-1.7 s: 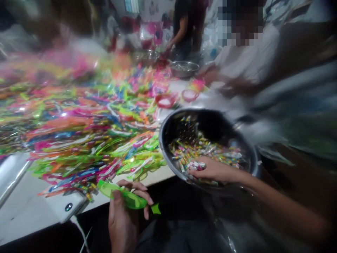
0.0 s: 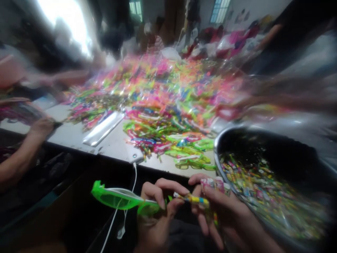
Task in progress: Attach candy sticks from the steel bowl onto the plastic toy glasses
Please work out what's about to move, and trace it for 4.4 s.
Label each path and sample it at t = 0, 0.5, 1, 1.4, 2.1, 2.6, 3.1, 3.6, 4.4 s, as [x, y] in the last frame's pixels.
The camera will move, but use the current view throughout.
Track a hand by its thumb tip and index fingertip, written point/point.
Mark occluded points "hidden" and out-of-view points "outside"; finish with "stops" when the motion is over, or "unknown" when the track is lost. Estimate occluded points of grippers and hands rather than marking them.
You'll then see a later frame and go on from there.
bunch of candy sticks: [212, 191] [206, 177] [209, 161] [206, 159] [208, 166] [215, 156] [215, 156] [219, 152] [211, 162]
bright green toy glasses: [129, 201] [136, 184] [155, 164] [168, 160] [169, 160] [172, 131] hidden hidden hidden
green toy glasses with white arms: hidden hidden hidden [191, 148] [191, 148] [191, 148] [191, 148] [186, 161] [179, 144]
left hand: [180, 195]/[164, 207] [168, 179]/[167, 182] [177, 164]/[169, 164] [186, 164]/[180, 162] [188, 165]/[183, 163] [180, 133]/[174, 134] [165, 96]/[162, 94] [181, 169]/[182, 162] [195, 156]/[182, 146]
right hand: [202, 185]/[190, 183] [191, 181]/[188, 175] [196, 164]/[194, 162] [195, 161]/[192, 159] [195, 169]/[193, 165] [200, 150]/[196, 153] [202, 153]/[197, 152] [205, 145]/[206, 150] [196, 160]/[195, 160]

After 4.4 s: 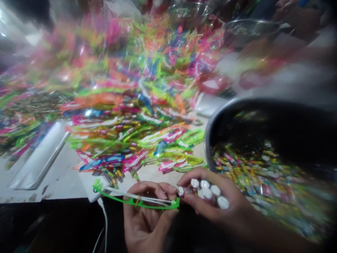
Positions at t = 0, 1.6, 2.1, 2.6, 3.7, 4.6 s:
bunch of candy sticks: [206, 192] hidden [217, 177] [205, 183] [203, 190] [193, 194]
pink toy glasses: [174, 166] [174, 166] [168, 163] [143, 167] [152, 201] [155, 182]
left hand: [176, 203]/[149, 187] [171, 171]/[176, 158] [162, 169]/[166, 162] [159, 173]/[146, 161] [165, 206]/[172, 191] [154, 187]/[165, 179]

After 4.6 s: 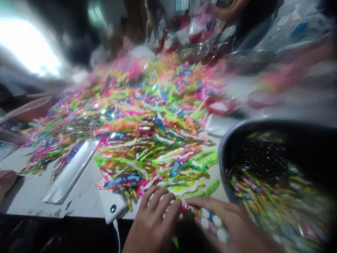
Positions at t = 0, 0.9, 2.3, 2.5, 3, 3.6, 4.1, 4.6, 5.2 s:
bunch of candy sticks: [212, 222] [218, 218] [218, 213] [218, 212] [219, 223] [221, 208] [229, 206] [229, 201] [222, 206]
pink toy glasses: [171, 205] [146, 129] stops
yellow-green toy glasses: [203, 190] [203, 190] [162, 208] [161, 213] [162, 213] [140, 124] hidden hidden hidden
blue toy glasses: [179, 167] [179, 167] [179, 167] [179, 167] [179, 167] [179, 167] [180, 167] [169, 178] [170, 195]
left hand: [171, 210]/[181, 202] [132, 175]/[140, 167] [186, 210]/[168, 203] [185, 212]/[169, 209] [188, 212]/[171, 210] [144, 126]/[146, 134] [184, 174]/[180, 161] [162, 179]/[156, 175] [165, 191]/[159, 185]
right hand: [198, 221]/[184, 203] [200, 215]/[194, 196] [200, 209]/[197, 207] [198, 211]/[197, 206] [201, 222]/[198, 213] [201, 204]/[197, 198] [206, 199]/[198, 179] [205, 193]/[200, 179] [198, 204]/[195, 199]

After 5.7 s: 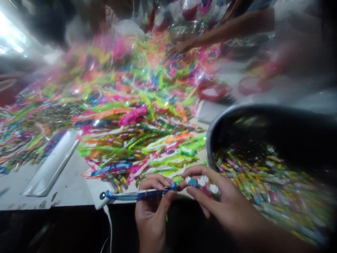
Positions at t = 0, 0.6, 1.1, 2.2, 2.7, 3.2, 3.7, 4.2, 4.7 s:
bunch of candy sticks: [205, 188] [204, 190] [208, 192] hidden [210, 176] [208, 179] [207, 181] [212, 177] [216, 174]
blue toy glasses: [141, 194] [148, 198] [150, 192] [128, 89] hidden hidden hidden hidden hidden
orange toy glasses: [178, 138] [178, 138] [178, 138] [178, 138] [178, 138] [167, 128] [149, 112] [149, 138] [143, 183]
lime toy glasses with white arms: hidden hidden hidden hidden hidden hidden [174, 166] [188, 160] [197, 164]
left hand: [170, 188]/[161, 192] [180, 195]/[172, 199] [181, 188]/[172, 191] [131, 91]/[130, 92] [174, 141]/[176, 134] unknown

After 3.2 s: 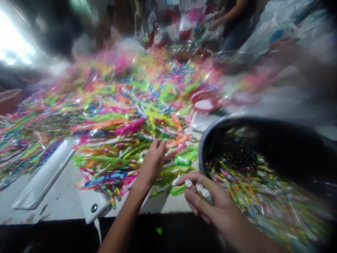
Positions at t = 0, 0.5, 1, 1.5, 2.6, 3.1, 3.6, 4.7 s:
bunch of candy sticks: [198, 190] [198, 192] [203, 188] [206, 185] [192, 205] [190, 208] [189, 217] [196, 201]
orange toy glasses: [161, 139] [143, 125] [143, 149] [135, 194] [161, 251] outside [172, 250] hidden
lime toy glasses with white arms: hidden [165, 177] [180, 171] [189, 175] [171, 211] [163, 212] [147, 217] hidden
right hand: [184, 190]/[179, 185] [180, 194]/[177, 178] [184, 190]/[185, 177] [186, 186]/[189, 170] [176, 205]/[169, 199] [176, 207]/[169, 197] [176, 220]/[167, 203] [180, 196]/[176, 179]

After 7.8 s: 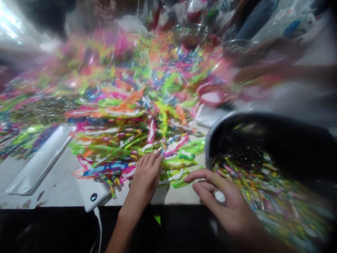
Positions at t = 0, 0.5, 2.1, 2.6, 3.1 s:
bunch of candy sticks: [219, 196] [202, 186] hidden hidden hidden
translucent green toy glasses: [164, 165] [123, 158] hidden hidden hidden
left hand: [160, 166]/[165, 158] [138, 166]/[134, 158] unknown
right hand: [192, 182]/[185, 185] [192, 185]/[185, 175] [184, 200]/[180, 187] [278, 200]/[259, 198] [263, 195]/[240, 190]

